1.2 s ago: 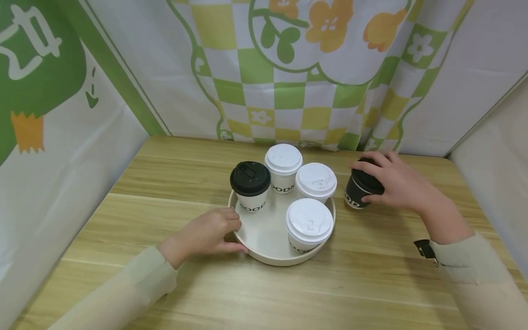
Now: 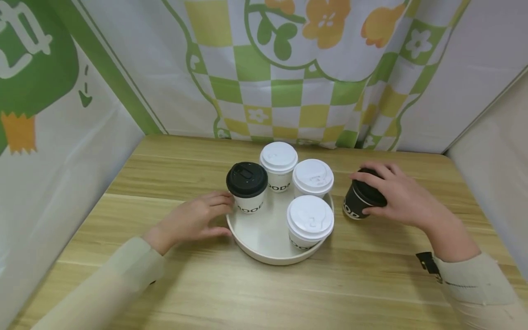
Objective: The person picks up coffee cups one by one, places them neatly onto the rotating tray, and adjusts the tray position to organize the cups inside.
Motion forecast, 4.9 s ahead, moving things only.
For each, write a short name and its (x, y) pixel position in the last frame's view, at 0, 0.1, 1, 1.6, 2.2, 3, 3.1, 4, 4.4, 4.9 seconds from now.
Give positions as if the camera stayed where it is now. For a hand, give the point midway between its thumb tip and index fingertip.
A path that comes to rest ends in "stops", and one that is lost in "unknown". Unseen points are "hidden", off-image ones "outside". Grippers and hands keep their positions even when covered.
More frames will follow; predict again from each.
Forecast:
black coffee cup with black lid: (363, 195) (362, 196) (364, 196) (371, 196) (372, 195) (374, 204) (372, 206) (317, 225) (294, 222) (290, 227)
right hand: (347, 194) (347, 194) (348, 194) (354, 194) (357, 194) (356, 206) (355, 209) (300, 231) (278, 228) (275, 236)

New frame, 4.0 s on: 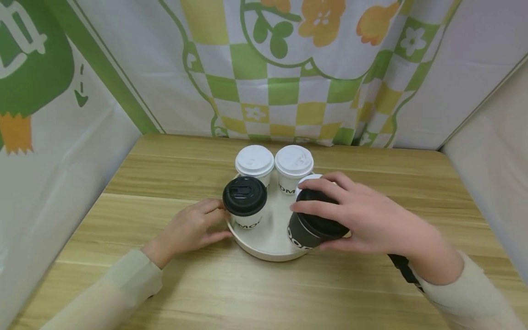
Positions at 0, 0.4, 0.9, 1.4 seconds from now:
black coffee cup with black lid: (314, 221) (293, 219) (288, 223) (282, 228)
right hand: (298, 228) (277, 225) (273, 233) (268, 239)

